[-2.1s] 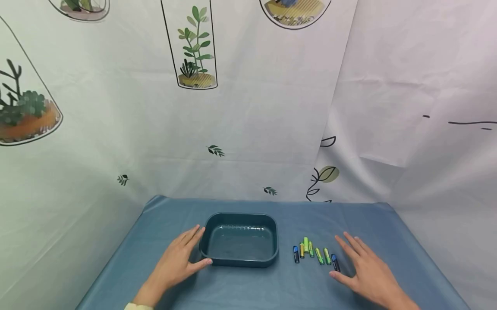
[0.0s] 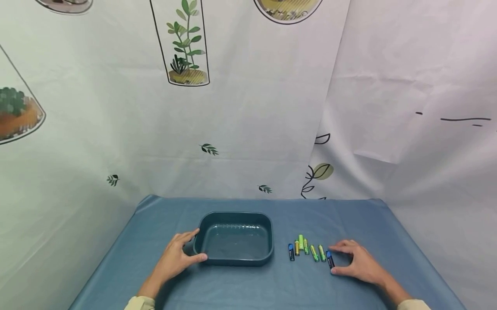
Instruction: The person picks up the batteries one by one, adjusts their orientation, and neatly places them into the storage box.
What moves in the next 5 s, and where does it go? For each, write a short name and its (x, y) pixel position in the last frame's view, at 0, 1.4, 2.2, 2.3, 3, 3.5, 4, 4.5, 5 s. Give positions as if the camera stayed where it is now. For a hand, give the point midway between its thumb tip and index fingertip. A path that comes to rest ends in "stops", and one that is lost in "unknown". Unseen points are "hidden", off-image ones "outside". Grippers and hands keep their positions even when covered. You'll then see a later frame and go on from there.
blue and black battery: (330, 259) (331, 256) (319, 240) (317, 237) (295, 223) (279, 218) (266, 214) (253, 214) (241, 217)
right hand: (327, 262) (328, 260) (316, 244) (313, 241) (292, 227) (275, 222) (262, 219) (248, 218) (236, 221)

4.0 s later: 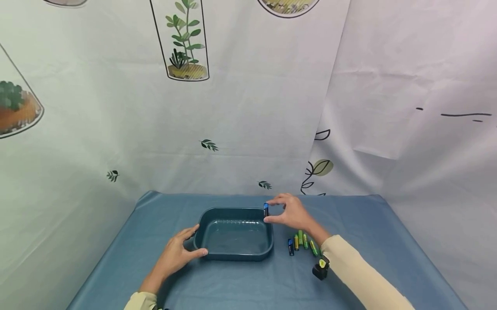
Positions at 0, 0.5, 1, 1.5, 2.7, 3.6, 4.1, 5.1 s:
blue and black battery: (266, 210) (253, 210) (241, 213) (234, 216) (218, 223) (214, 227) (213, 228) (212, 232)
right hand: (262, 215) (248, 214) (236, 217) (228, 220) (212, 227) (208, 232) (206, 233) (206, 236)

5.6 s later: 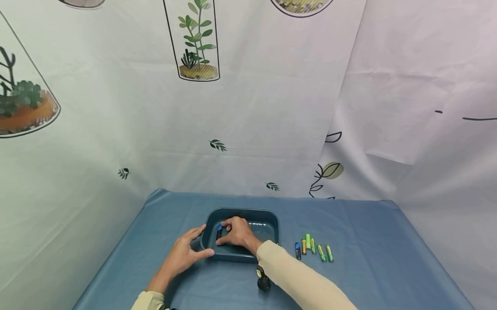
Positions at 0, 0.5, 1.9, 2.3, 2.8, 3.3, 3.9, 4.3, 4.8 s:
right hand: (214, 236) (214, 236) (235, 218) (258, 214) (297, 218) (322, 232) (325, 246) (326, 250) (326, 254)

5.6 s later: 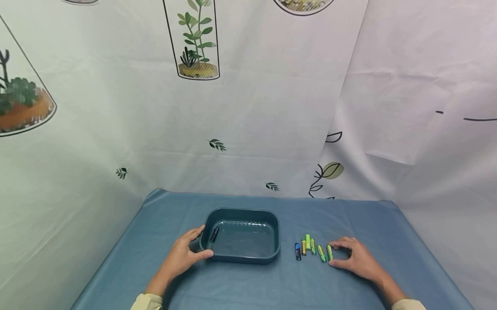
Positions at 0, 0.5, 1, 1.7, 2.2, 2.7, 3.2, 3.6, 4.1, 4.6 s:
green and yellow battery: (330, 252) (331, 244) (324, 233) (301, 222) (286, 215) (274, 212) (261, 211) (252, 213) (242, 212) (234, 215)
right hand: (326, 256) (327, 247) (322, 237) (298, 226) (282, 219) (269, 216) (256, 215) (246, 217) (237, 216) (228, 219)

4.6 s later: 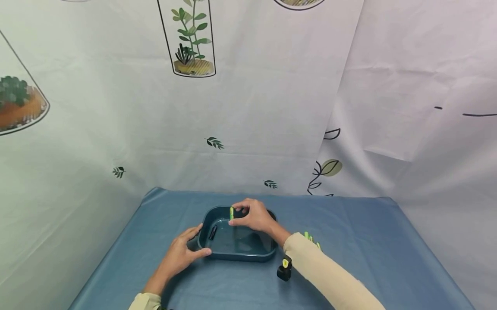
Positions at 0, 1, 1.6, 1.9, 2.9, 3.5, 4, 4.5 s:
green and yellow battery: (231, 214) (224, 220) (221, 223) (219, 224) (217, 229) stops
right hand: (225, 217) (218, 223) (214, 227) (213, 228) (211, 234) stops

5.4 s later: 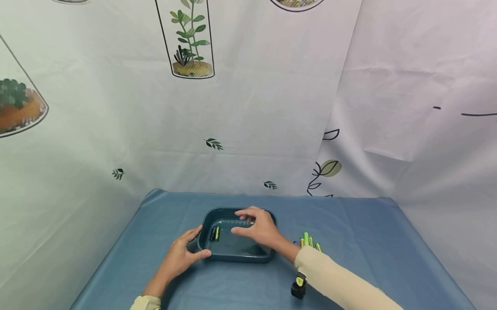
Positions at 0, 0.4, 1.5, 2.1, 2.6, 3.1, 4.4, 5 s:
green and yellow battery: (318, 248) (318, 248) (318, 248) (318, 248) (320, 251) (321, 252) (305, 227) (285, 214)
right hand: (229, 225) (254, 229) (314, 245) (315, 252) (316, 254) (318, 255) (302, 232) (281, 218)

